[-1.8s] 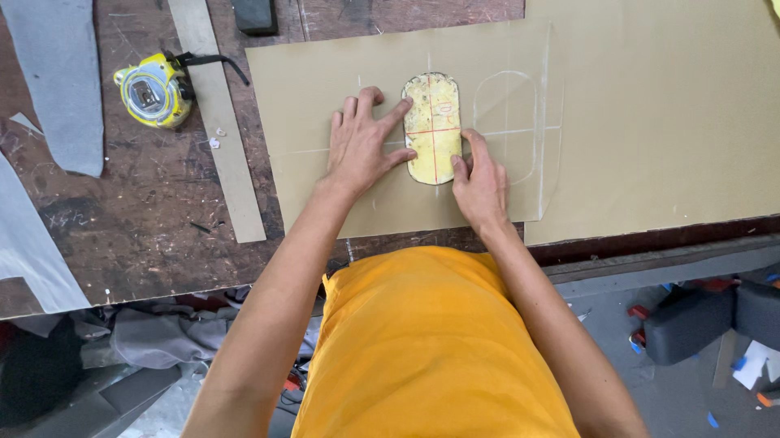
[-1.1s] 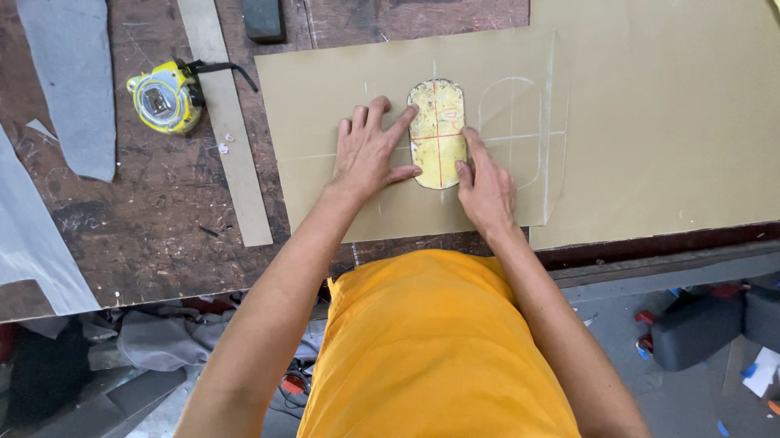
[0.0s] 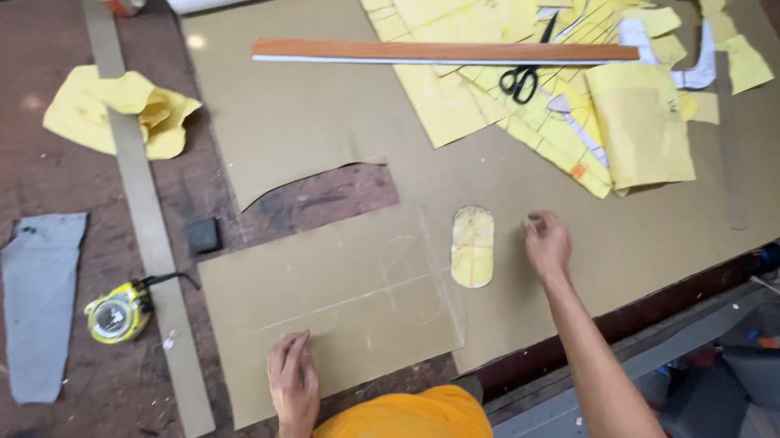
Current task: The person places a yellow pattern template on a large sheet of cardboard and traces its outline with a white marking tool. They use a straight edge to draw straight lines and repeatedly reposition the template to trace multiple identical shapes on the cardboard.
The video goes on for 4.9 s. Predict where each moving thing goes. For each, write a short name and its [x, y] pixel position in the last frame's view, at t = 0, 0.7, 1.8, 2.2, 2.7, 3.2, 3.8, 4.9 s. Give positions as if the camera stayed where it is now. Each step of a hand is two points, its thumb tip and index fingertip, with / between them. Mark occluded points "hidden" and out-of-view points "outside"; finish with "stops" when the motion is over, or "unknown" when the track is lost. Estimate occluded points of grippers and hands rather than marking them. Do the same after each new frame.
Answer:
long metal ruler: [144, 201] [144, 201] [101, 200] [59, 192] outside [99, 281] [335, 256] [329, 277]
orange wooden straight edge: [445, 52] [481, 13] [387, 130] [367, 111] [367, 141] [367, 141] [367, 141] hidden
left hand: [302, 351]/[304, 329] outside [209, 354]/[156, 356] [153, 361]/[122, 361] outside outside/[263, 435] [277, 267]/[280, 244] [311, 238]/[315, 220]
right hand: [526, 221]/[532, 214] [469, 181]/[461, 159] [459, 191]/[473, 156] [423, 137]/[434, 106] [313, 241]/[305, 221] [119, 401]/[166, 312] [363, 430]/[394, 401] outside/[373, 412]

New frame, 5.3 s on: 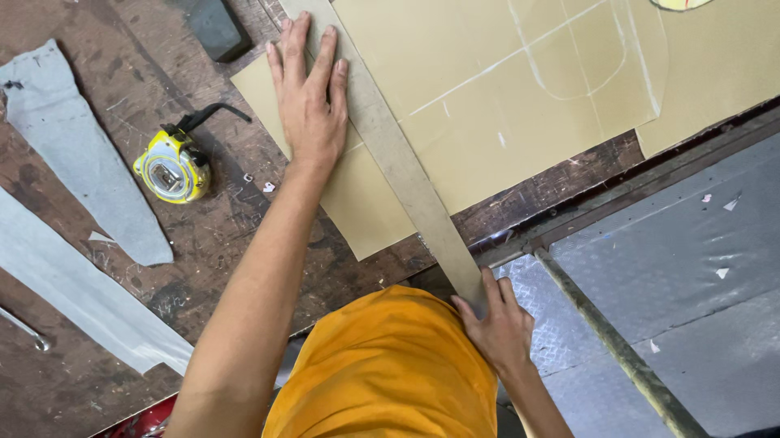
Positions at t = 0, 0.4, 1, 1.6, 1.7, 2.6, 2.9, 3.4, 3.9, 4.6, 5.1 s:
long metal ruler: [384, 140] [392, 147] [397, 148] [398, 146] [397, 144] [375, 109] [380, 113] [392, 123] [391, 134] [431, 104] [433, 103]
white chalk marking stick: hidden hidden hidden hidden hidden [353, 6] outside [441, 186] [510, 259] [542, 239] [542, 242]
left hand: [342, 66]/[334, 29] [345, 66]/[337, 32] [345, 63]/[338, 27] [392, 151]/[337, 21] [389, 148]/[334, 21] [384, 148]/[327, 13] [388, 148]/[331, 16] [392, 151]/[338, 17] [393, 149]/[335, 15] [421, 95]/outside [426, 94]/outside
right hand: [453, 300]/[484, 269] [452, 300]/[483, 267] [454, 301]/[482, 267] [460, 303]/[484, 260] [475, 284]/[493, 246] [370, 12]/outside outside [454, 197]/[447, 187] [465, 291]/[498, 257] [501, 278]/[530, 242] [494, 281]/[531, 241]

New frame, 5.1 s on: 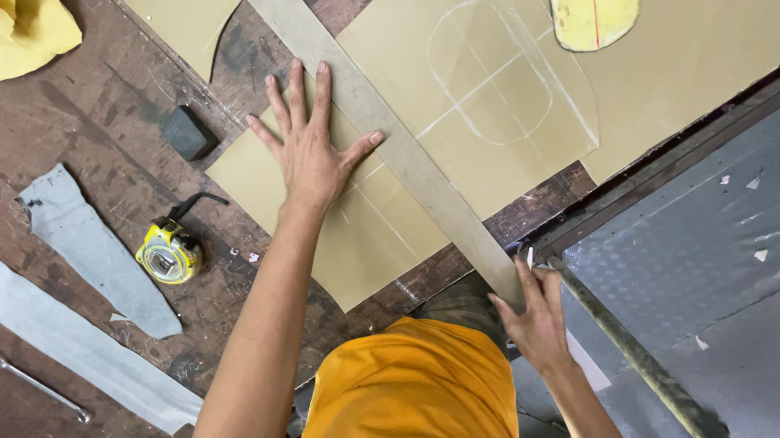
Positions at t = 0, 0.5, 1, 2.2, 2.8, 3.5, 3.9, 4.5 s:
long metal ruler: [397, 148] [403, 150] [403, 147] [389, 140] [408, 161] [420, 163] [404, 153] outside
white chalk marking stick: [530, 257] [528, 255] [529, 252] [402, 133] [458, 191] [523, 243] [536, 257] outside
left hand: [387, 143]/[324, 68] [388, 140]/[327, 65] [393, 148]/[323, 61] [383, 150]/[311, 55] [388, 150]/[317, 58] [390, 144]/[318, 56] [389, 150]/[312, 68] [364, 247]/[341, 212]
right hand: [491, 301]/[519, 258] [491, 299]/[517, 257] [493, 294]/[520, 257] [424, 146]/[411, 136] [475, 198]/[467, 187] [540, 268]/[533, 252] [499, 295]/[531, 262] [763, 58]/outside

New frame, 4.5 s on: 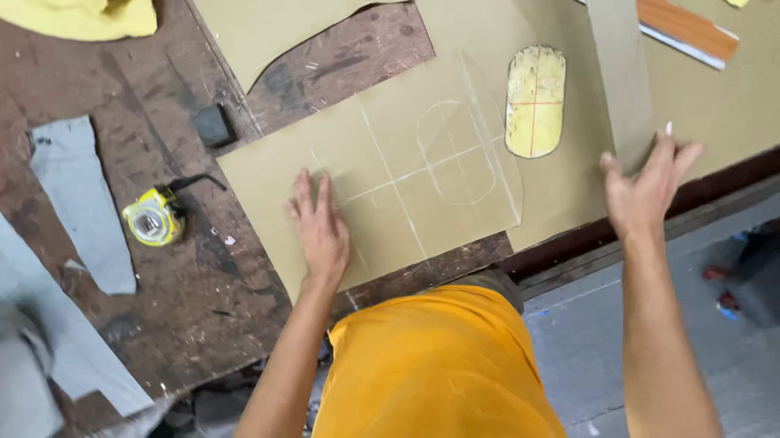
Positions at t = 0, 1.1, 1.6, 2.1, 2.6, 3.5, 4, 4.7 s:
yellow oval pattern template: [535, 102] [494, 106] [325, 183] [317, 180] stops
long metal ruler: [622, 73] [526, 78] stops
white chalk marking stick: [669, 129] [532, 124] [358, 176] [338, 154] [344, 156] [352, 150] [344, 156] [341, 158]
left hand: [330, 211]/[324, 174] [339, 273]/[336, 254] [301, 218]/[273, 178] [316, 217]/[285, 167] [317, 209]/[285, 164] stops
right hand: [605, 158]/[663, 129] [508, 119]/[517, 114] [343, 185]/[347, 179] [334, 195]/[330, 160] [337, 193]/[334, 162] [345, 181]/[341, 155] [344, 195]/[337, 165] [340, 197]/[331, 166]

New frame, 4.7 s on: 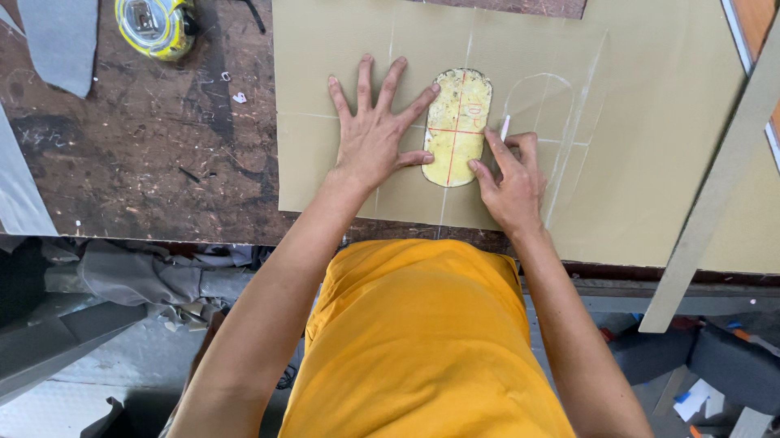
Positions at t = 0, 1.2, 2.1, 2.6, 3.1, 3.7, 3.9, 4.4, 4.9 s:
white chalk marking stick: [505, 128] [514, 124] [506, 127] [503, 126] [503, 125] [519, 120] [506, 121] [493, 91] [496, 87]
left hand: [429, 166]/[436, 88] [428, 162]/[437, 84] [427, 162]/[436, 85] [426, 163]/[434, 85] [425, 159]/[438, 86] [438, 179]/[467, 100] [434, 180]/[471, 97] [431, 175]/[476, 93] [435, 169]/[484, 86]
right hand: [471, 166]/[487, 130] [479, 162]/[498, 126] [475, 161]/[490, 131] [473, 161]/[487, 130] [473, 161]/[485, 131] [505, 142]/[505, 127] [507, 135]/[509, 110] [497, 105]/[497, 86] [501, 97]/[501, 78]

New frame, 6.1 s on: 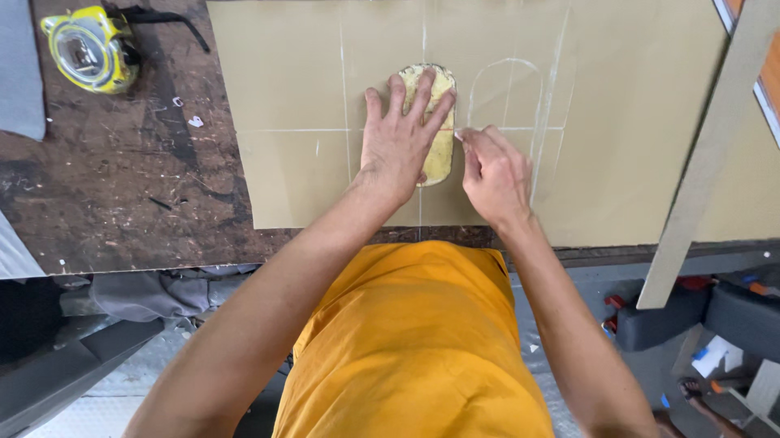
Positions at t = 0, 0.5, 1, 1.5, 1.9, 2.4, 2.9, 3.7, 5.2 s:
yellow oval pattern template: [428, 125] [426, 129] [429, 123] [429, 129] [430, 126] [431, 125] [430, 126] [460, 114] [466, 121]
white chalk marking stick: [459, 136] [455, 155] [457, 153] [461, 135] [467, 134] [464, 168] [479, 168] [500, 156] [495, 178]
left hand: [413, 181]/[450, 90] [415, 179]/[450, 90] [416, 177]/[451, 89] [416, 180]/[451, 91] [417, 182]/[453, 91] [420, 183]/[455, 90] [418, 179]/[457, 88] [445, 178]/[488, 111] [455, 179]/[487, 165]
right hand: [470, 146]/[463, 132] [465, 162]/[457, 147] [471, 172]/[459, 154] [474, 153]/[464, 136] [478, 149]/[470, 133] [473, 184]/[464, 167] [490, 177]/[483, 164] [475, 175]/[485, 154] [499, 185]/[501, 178]

